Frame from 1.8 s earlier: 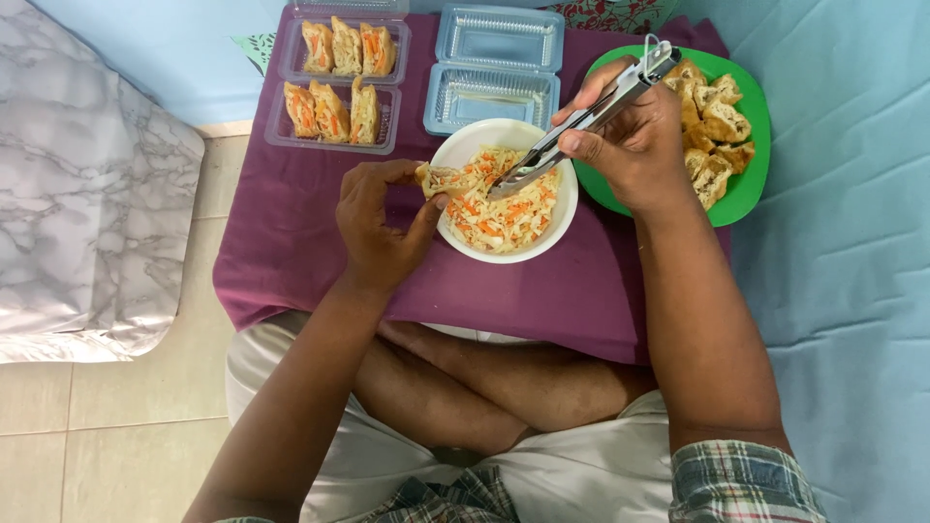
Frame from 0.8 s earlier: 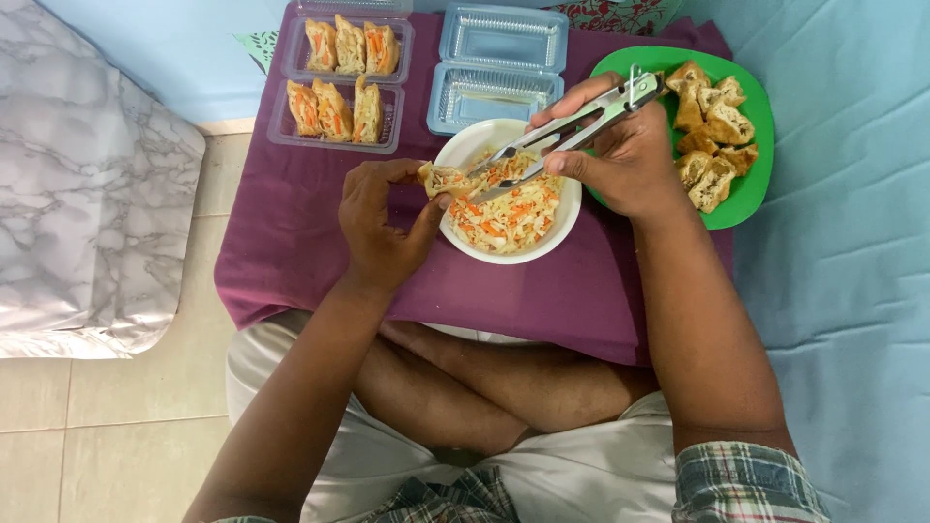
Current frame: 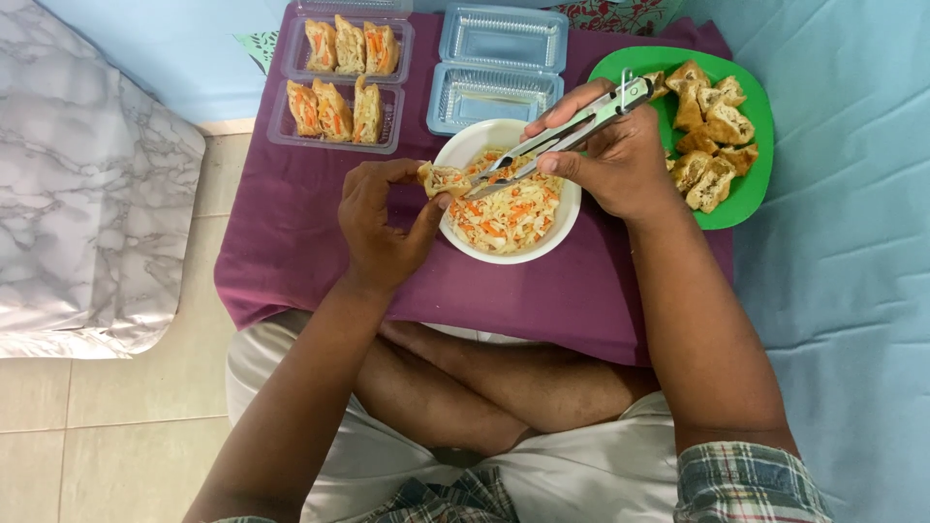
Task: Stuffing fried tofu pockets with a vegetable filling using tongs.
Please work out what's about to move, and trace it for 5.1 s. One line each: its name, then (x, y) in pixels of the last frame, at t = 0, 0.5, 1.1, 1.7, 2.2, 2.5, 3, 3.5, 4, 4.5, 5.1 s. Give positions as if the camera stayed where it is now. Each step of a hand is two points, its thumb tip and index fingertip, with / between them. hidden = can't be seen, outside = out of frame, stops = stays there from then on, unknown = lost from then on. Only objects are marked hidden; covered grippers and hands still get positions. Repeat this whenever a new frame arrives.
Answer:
metal tongs: (561, 137) (590, 111) (578, 125) (593, 113) (618, 98) (604, 104) stops
right hand: (539, 170)/(556, 122) (572, 131)/(597, 86) (565, 153)/(581, 96) (576, 135)/(600, 89) (602, 114)/(630, 63) (585, 123)/(611, 76) (581, 125)/(605, 79) (580, 120)/(610, 77) (578, 122)/(609, 79) (580, 119)/(608, 74) (584, 122)/(610, 68)

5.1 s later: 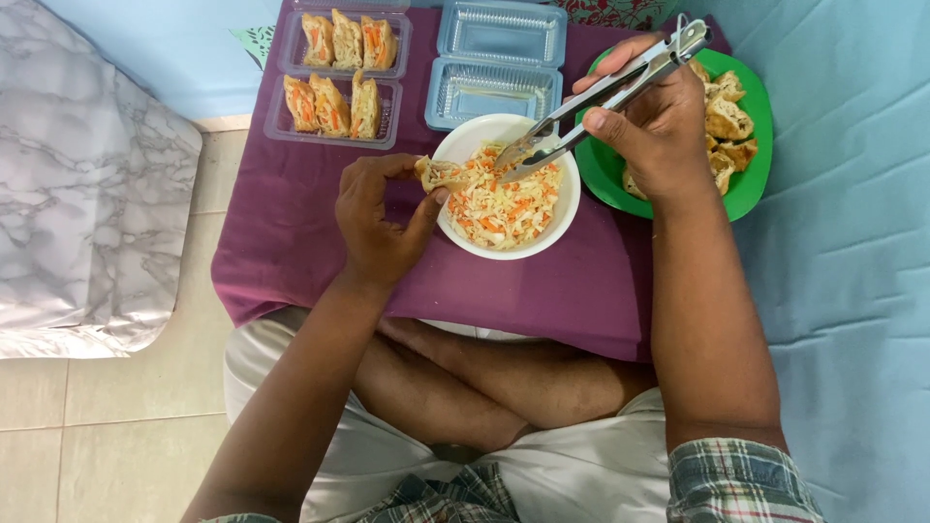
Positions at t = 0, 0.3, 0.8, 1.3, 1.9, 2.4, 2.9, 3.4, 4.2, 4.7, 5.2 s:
metal tongs: (603, 99) (592, 108) (593, 105) (604, 97) (633, 86) (581, 100) (611, 89) (613, 92) (591, 104) (602, 99) (602, 101)
right hand: (585, 121)/(611, 66) (575, 130)/(600, 77) (576, 127)/(602, 80) (583, 117)/(617, 64) (609, 108)/(661, 7) (565, 125)/(592, 51) (605, 99)/(632, 31) (598, 98)/(629, 46) (574, 121)/(600, 71) (581, 112)/(614, 68) (579, 113)/(611, 71)

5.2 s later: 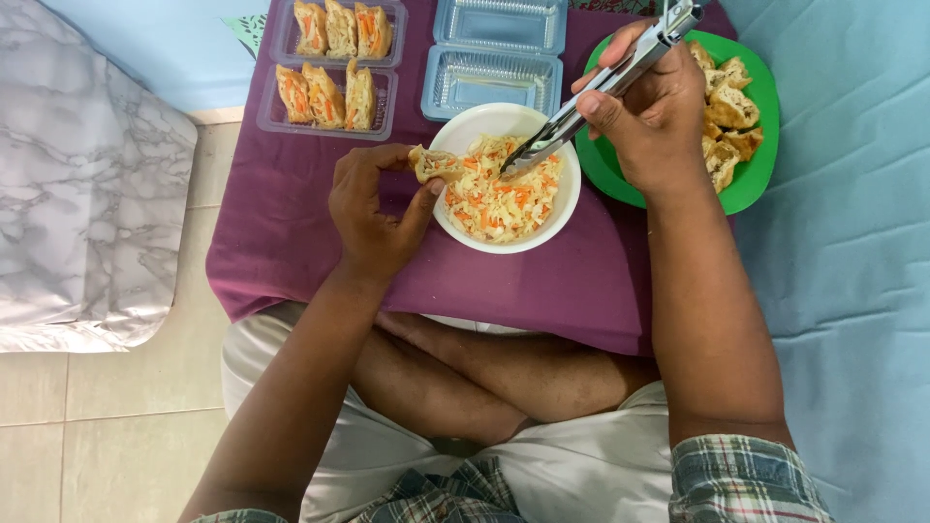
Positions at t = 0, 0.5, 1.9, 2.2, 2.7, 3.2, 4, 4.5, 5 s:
metal tongs: (602, 89) (599, 90) (594, 89) (615, 88) (611, 94) (601, 100) (605, 92) (613, 90) (627, 81)
right hand: (578, 102)/(611, 57) (575, 101)/(611, 59) (574, 104)/(611, 57) (606, 107)/(638, 39) (586, 113)/(622, 54) (579, 120)/(613, 66) (583, 102)/(619, 56) (597, 94)/(635, 42) (626, 71)/(670, 28)

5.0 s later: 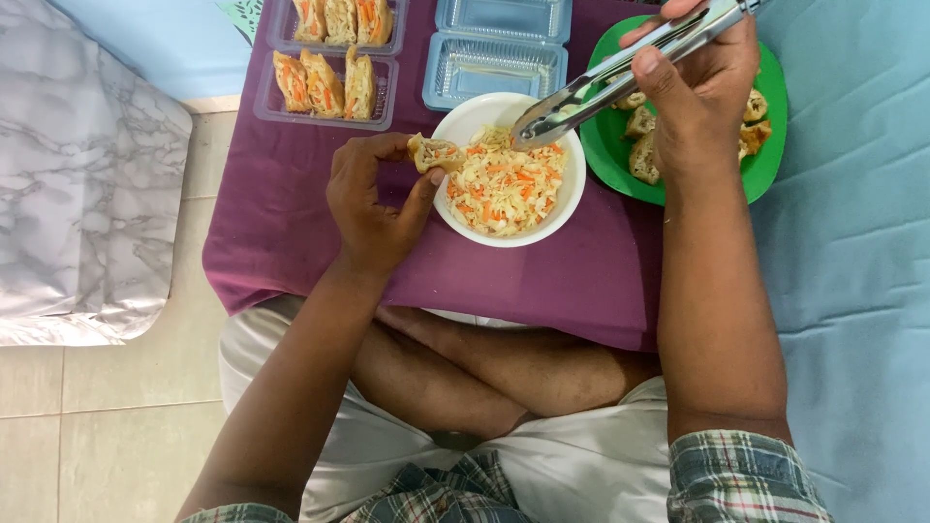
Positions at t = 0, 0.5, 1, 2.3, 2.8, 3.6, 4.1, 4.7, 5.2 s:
metal tongs: (634, 70) (614, 80) (599, 85) (607, 80) (711, 48) (655, 36) (664, 48) (685, 35) (583, 92)
right hand: (633, 59)/(679, 13) (590, 86)/(630, 35) (575, 95)/(612, 47) (592, 80)/(629, 26) (750, 21)/outside (614, 74)/(642, 25) (657, 43)/(684, 5) (716, 6)/outside (566, 127)/(587, 25)

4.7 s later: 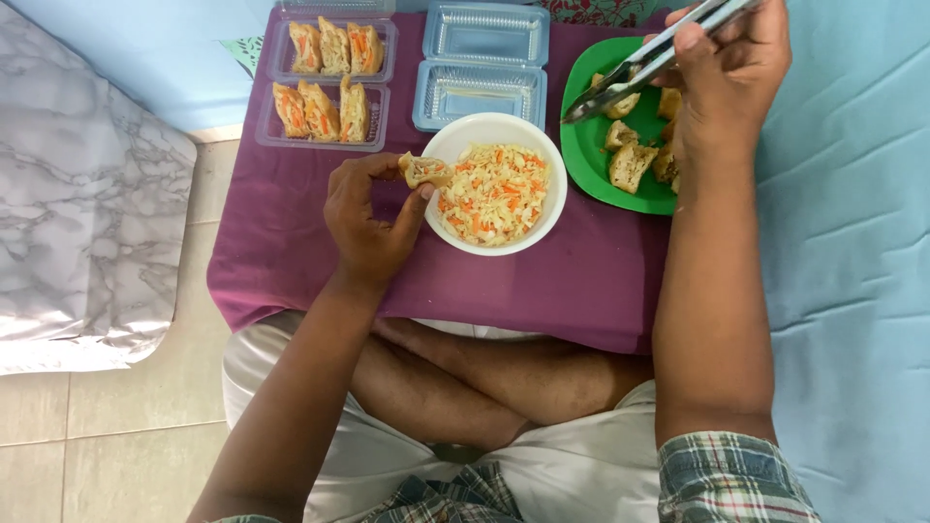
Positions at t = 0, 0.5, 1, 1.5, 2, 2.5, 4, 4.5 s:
metal tongs: (658, 55) (564, 110) (541, 138) (597, 99) (570, 113) (587, 101) (573, 106) (606, 87)
left hand: (429, 187)/(397, 161) (433, 187)/(403, 162) (427, 178)/(411, 147) stops
right hand: (685, 28)/outside (550, 143)/(565, 49) (513, 193)/(520, 122) (570, 126)/(601, 71) (541, 149)/(569, 83) (565, 127)/(594, 72) (533, 145)/(559, 87) (572, 112)/(611, 61)

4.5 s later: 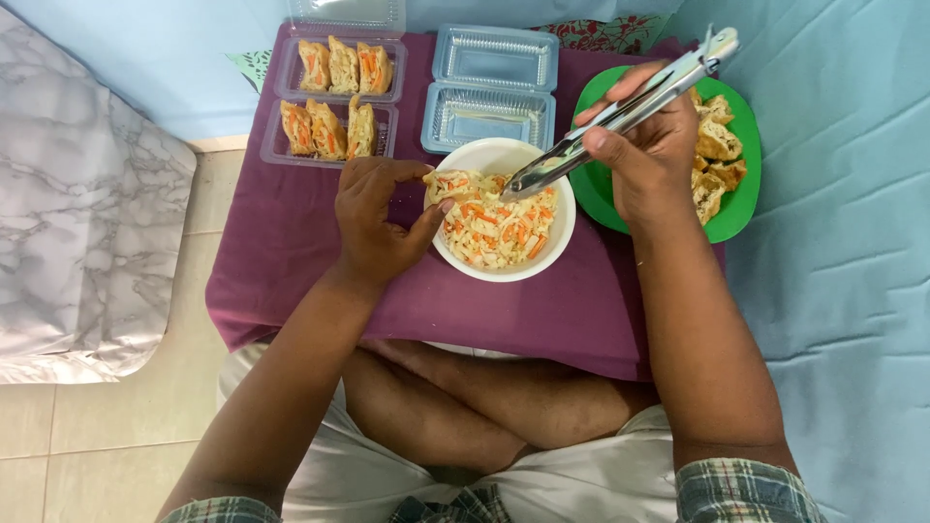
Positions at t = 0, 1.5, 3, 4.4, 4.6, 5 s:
metal tongs: (618, 116) (603, 129) (597, 122) (582, 135) (604, 122) (609, 119)
right hand: (584, 139)/(622, 92) (569, 161)/(614, 103) (556, 149)/(581, 87) (544, 162)/(562, 115) (573, 141)/(596, 93) (580, 136)/(608, 85)

